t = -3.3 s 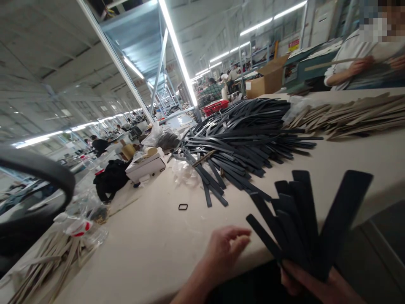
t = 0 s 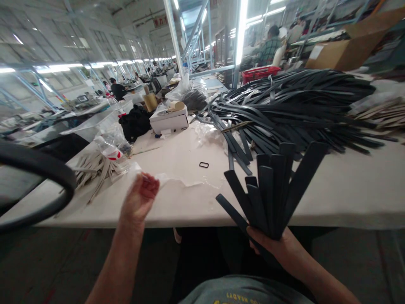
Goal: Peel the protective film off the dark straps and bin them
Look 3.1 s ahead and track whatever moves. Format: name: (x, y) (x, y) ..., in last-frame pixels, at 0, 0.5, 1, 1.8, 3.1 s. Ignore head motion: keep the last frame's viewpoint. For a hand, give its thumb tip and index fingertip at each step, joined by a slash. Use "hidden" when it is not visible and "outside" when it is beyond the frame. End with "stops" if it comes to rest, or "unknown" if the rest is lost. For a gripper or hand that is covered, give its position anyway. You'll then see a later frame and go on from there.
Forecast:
bunch of dark straps: (271, 209) (244, 223) (251, 224) (255, 232) (235, 261)
clear plastic film sleeve: (168, 179) (171, 192) (173, 195) (176, 192) (174, 196)
single dark strap: hidden (219, 235) (224, 234) (226, 232) (225, 226)
left hand: (137, 171)/(139, 175) (187, 208)/(186, 211) (192, 208)/(193, 213) (198, 207)/(198, 207) (196, 211)/(196, 213)
right hand: (247, 226)/(252, 237) (229, 243)/(238, 255) (233, 242)/(240, 251) (236, 245)/(240, 250) (243, 251)/(236, 244)

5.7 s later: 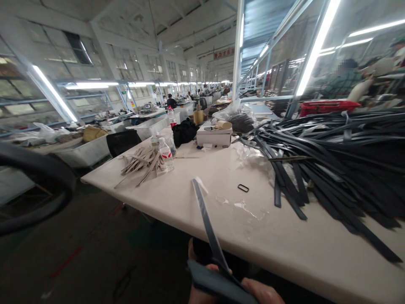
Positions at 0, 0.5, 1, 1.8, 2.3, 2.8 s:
bunch of dark straps: hidden hidden hidden outside outside (383, 298)
clear plastic film sleeve: (208, 221) (209, 208) (209, 201) (216, 209) (230, 249) (227, 269)
single dark strap: (214, 243) (216, 228) (215, 217) (228, 240) (233, 257) (228, 276)
left hand: (224, 270)/(224, 273) (234, 270)/(233, 273) (240, 266)/(238, 270) (240, 265)/(243, 267) (210, 210)/(216, 212) (227, 204)/(230, 200)

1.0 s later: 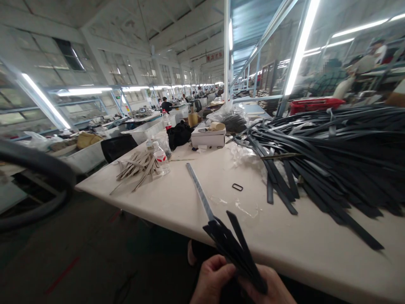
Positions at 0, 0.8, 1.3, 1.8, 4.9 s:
bunch of dark straps: hidden outside (332, 294) (363, 282) outside
clear plastic film sleeve: (204, 201) (210, 209) (224, 247) (221, 267) hidden
single dark strap: (210, 216) (222, 238) (228, 255) (222, 273) hidden
left hand: (234, 263)/(234, 267) (234, 262)/(238, 264) (205, 210)/(211, 211) (221, 203)/(223, 199) unknown

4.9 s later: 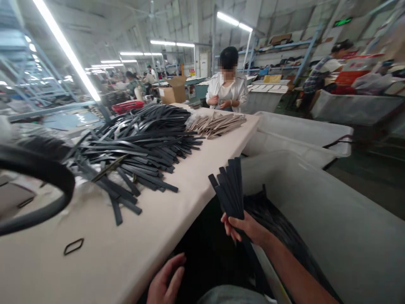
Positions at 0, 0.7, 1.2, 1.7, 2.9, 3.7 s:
bunch of dark straps: (233, 201) (185, 229) (189, 225) (193, 201) (180, 192) (137, 286)
clear plastic film sleeve: hidden hidden hidden (78, 204) outside outside
single dark strap: hidden hidden hidden (176, 212) (171, 202) outside
right hand: (228, 218)/(224, 221) (184, 257)/(183, 260) (184, 252)/(180, 249) (181, 219)/(188, 227) (174, 207)/(179, 216) outside

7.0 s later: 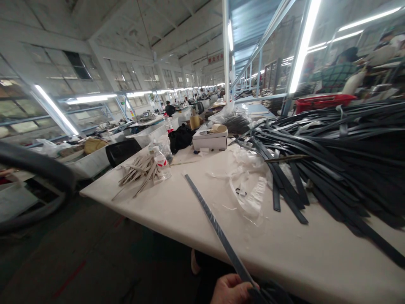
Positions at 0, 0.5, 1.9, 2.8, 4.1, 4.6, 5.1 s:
bunch of dark straps: hidden (305, 276) hidden outside hidden hidden outside
clear plastic film sleeve: (214, 223) (217, 223) (215, 284) outside hidden hidden hidden
single dark strap: (227, 247) (237, 261) (217, 291) outside hidden hidden hidden
left hand: (255, 286)/(253, 287) (262, 296)/(263, 300) (212, 198)/(217, 198) outside unknown

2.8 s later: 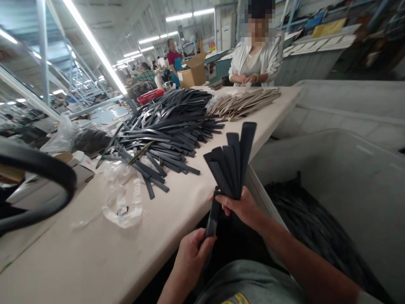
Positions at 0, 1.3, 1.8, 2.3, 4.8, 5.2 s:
bunch of dark straps: (231, 173) hidden (302, 250) (243, 196) (210, 197) (163, 225)

